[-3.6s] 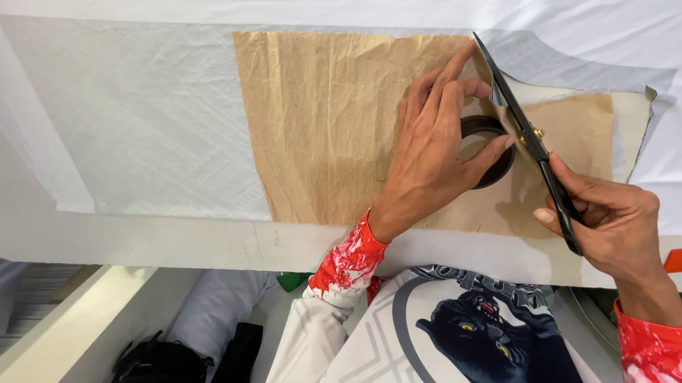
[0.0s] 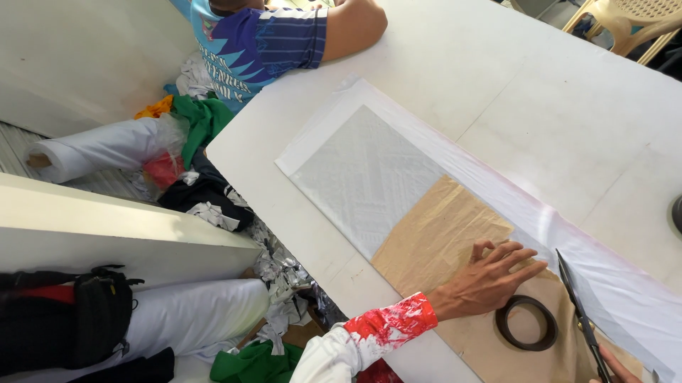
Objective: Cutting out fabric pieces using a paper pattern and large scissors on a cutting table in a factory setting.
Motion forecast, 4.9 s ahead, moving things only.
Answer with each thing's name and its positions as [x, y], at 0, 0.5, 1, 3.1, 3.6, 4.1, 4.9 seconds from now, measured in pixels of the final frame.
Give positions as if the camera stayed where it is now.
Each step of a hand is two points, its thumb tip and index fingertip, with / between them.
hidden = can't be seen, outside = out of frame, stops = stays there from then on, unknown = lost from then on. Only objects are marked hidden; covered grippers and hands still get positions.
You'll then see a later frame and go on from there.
large black tailor's scissors: hidden hidden [635, 338] hidden [616, 318] [596, 298] [569, 266]
left hand: [506, 271]/[539, 265] [512, 271]/[531, 266] [517, 275]/[535, 271] [521, 264]/[526, 266] [517, 262]/[524, 265] [510, 260]/[520, 265] [509, 264]/[518, 269]

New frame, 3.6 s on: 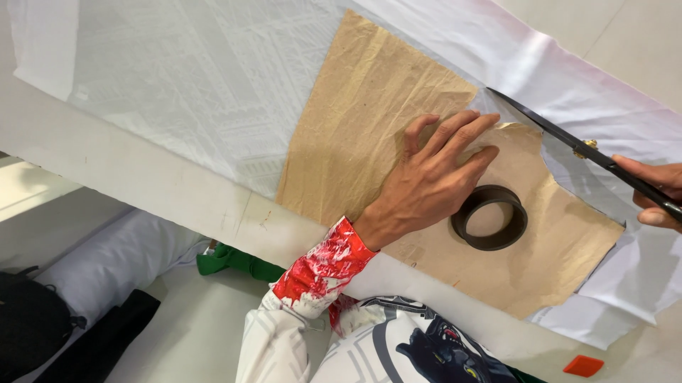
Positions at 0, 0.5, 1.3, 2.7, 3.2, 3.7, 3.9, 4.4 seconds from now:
large black tailor's scissors: [586, 150] [569, 134] [545, 106] [484, 54] [455, 32] [454, 29] [446, 27] [443, 27]
left hand: [478, 152]/[488, 154] [467, 152]/[482, 156] [466, 154]/[478, 161] [459, 154]/[471, 163] [468, 154]/[473, 163] [478, 167]/[484, 156] [481, 165]/[485, 158] [493, 166]/[504, 148]
right hand: [643, 217]/[616, 157] [623, 205]/[596, 143] [598, 179]/[572, 114] [544, 124]/[511, 62] [515, 100]/[482, 36] [500, 81]/[478, 28] [501, 84]/[472, 31] [498, 85]/[469, 31]

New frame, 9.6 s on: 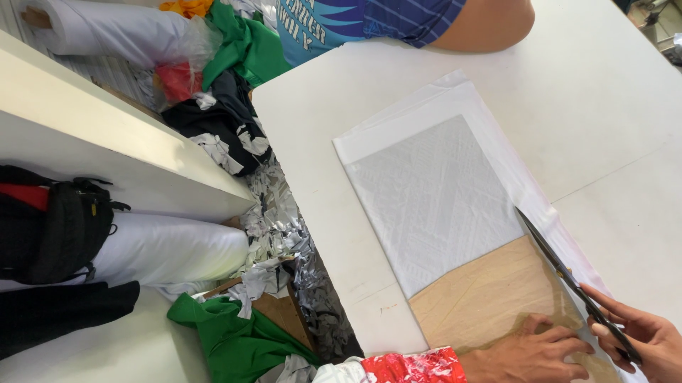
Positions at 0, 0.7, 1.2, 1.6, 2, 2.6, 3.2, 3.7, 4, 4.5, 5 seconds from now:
large black tailor's scissors: [567, 276] [573, 276] [577, 285] [564, 271] [560, 267] [549, 252] [538, 236] [528, 221] [521, 204] [513, 191] [507, 181]
left hand: outside/[581, 378] outside/[586, 380] [558, 377]/[578, 377] [558, 368]/[571, 375] [558, 367]/[573, 374] [560, 370]/[573, 375] [560, 370]/[570, 376] [557, 369]/[572, 373] [557, 370]/[573, 374] [559, 374]/[574, 374] [563, 381]/[578, 375]
right hand: [595, 330]/[583, 286] [605, 330]/[593, 293] [610, 337]/[597, 300] [599, 326]/[583, 287] [592, 325]/[578, 281] [574, 302]/[563, 265] [560, 285]/[552, 250] [546, 263]/[538, 233] [539, 246]/[531, 217] [534, 230]/[524, 203] [526, 217]/[516, 193]

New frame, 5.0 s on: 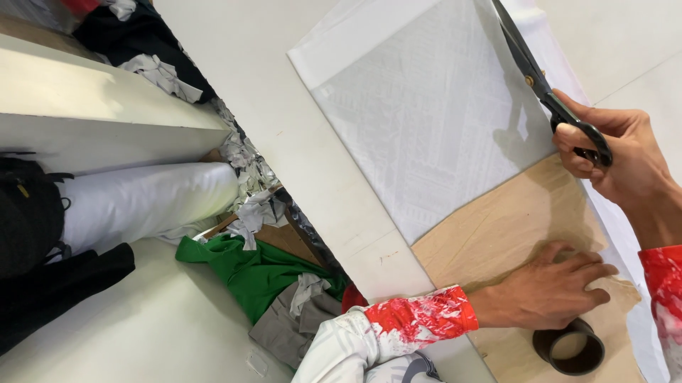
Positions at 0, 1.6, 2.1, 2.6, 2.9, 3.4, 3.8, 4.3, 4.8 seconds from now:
large black tailor's scissors: [537, 80] [622, 119] [589, 193] [572, 230] [600, 279] [587, 283] [467, 277] [322, 212] [242, 156]
left hand: [575, 300]/[594, 293] [532, 333]/[551, 317] [425, 293]/[408, 316] [433, 332]/[418, 315] [412, 300]/[415, 308] [388, 350]/[395, 334] [291, 200]/[283, 199] [315, 14]/outside [311, 76]/outside
right hand: [562, 132]/[549, 96] [629, 193]/[639, 132] unknown

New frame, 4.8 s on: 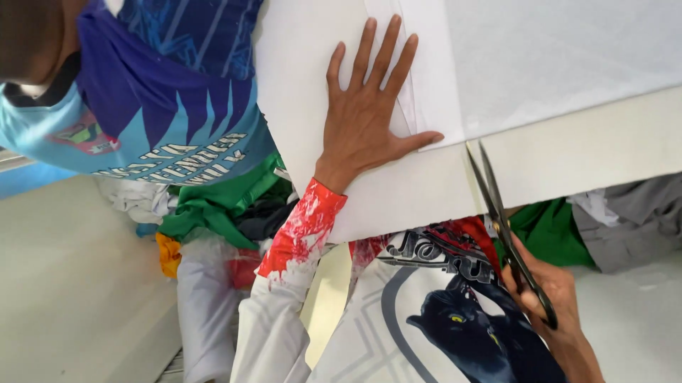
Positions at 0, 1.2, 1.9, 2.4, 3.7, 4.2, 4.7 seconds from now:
large black tailor's scissors: [502, 226] [473, 169] [467, 146] [463, 119] [453, 41] [450, 9] outside
left hand: [448, 131]/[416, 35] [443, 137]/[404, 30] [448, 137]/[404, 29] stops
right hand: [520, 289]/[512, 286] [476, 234]/[483, 187] [473, 209]/[478, 163] [467, 184]/[473, 138] [468, 101]/[460, 72] [463, 73]/[462, 37] [441, 58]/[452, 11]

